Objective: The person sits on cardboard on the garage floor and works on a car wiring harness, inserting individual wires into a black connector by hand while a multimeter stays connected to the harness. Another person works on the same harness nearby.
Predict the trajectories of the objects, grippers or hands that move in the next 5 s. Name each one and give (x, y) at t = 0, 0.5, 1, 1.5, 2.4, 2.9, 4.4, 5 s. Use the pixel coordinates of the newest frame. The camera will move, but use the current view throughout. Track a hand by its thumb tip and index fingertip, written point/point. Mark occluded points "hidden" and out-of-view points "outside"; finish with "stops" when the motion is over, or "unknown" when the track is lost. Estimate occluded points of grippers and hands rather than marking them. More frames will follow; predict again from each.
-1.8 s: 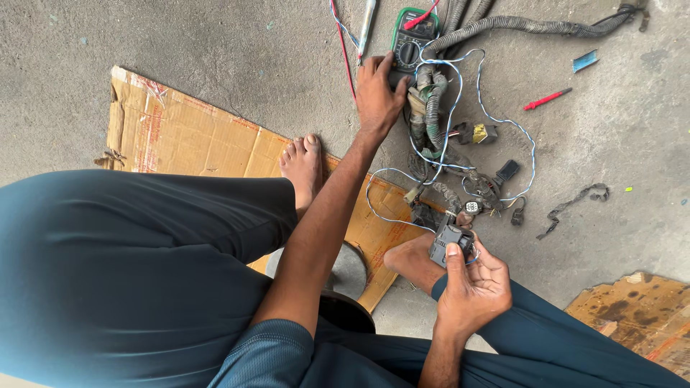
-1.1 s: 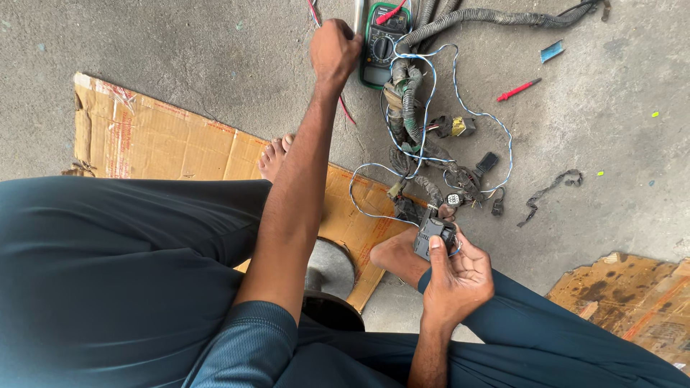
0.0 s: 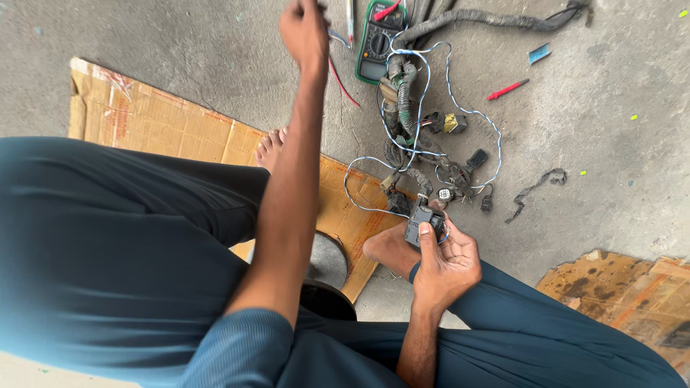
black multi-pin harness connector: (425, 226) (407, 198) (387, 202) (402, 214) (396, 209) stops
blue and white twisted wire: (346, 180) (365, 154) (348, 168) (355, 166) stops
left hand: outside/(325, 14) (355, 148)/(373, 166) (384, 166)/(394, 180) (401, 178)/(411, 191) stops
right hand: (425, 227)/(444, 219) (400, 195)/(421, 188) (397, 211)/(403, 202) (414, 224)/(421, 216) (409, 220)/(416, 218) stops

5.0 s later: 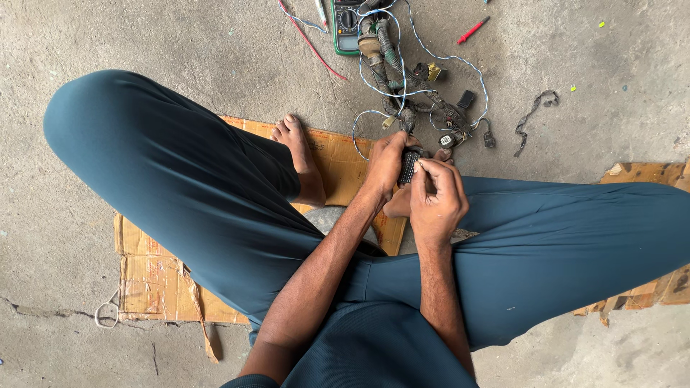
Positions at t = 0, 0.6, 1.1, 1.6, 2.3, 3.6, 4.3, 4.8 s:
black multi-pin harness connector: (410, 166) (403, 163) (401, 160) (395, 144) (395, 138) (403, 141) stops
blue and white twisted wire: (355, 126) (354, 124) (355, 123) (358, 116) stops
left hand: (404, 137)/(416, 149) (399, 134)/(411, 144) (396, 131)/(411, 143) (394, 114)/(407, 127) (388, 108)/(404, 117) (398, 110)/(412, 120) (401, 118)/(415, 125) (400, 117)/(414, 125)
right hand: (419, 165)/(424, 162) (412, 165)/(418, 160) (411, 164)/(417, 159) (406, 148)/(411, 142) (407, 141)/(413, 138) (414, 146)/(419, 141) (418, 154)/(425, 149) (414, 151)/(420, 146)

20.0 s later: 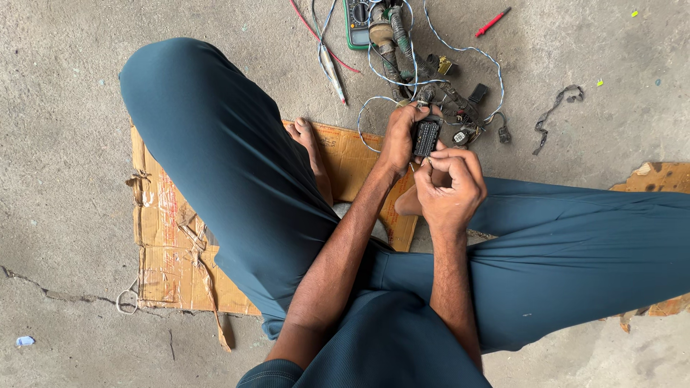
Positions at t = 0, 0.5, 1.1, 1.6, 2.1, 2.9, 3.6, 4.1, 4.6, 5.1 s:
left hand: (422, 106)/(438, 118) (421, 106)/(438, 117) (421, 107)/(438, 118) (420, 108)/(438, 119) (426, 115)/(439, 123) stops
right hand: (426, 162)/(434, 166) (427, 163)/(434, 165) (429, 162)/(436, 162) (428, 163)/(435, 164) (436, 148)/(441, 146) (437, 149)/(442, 148) (432, 153)/(439, 152) stops

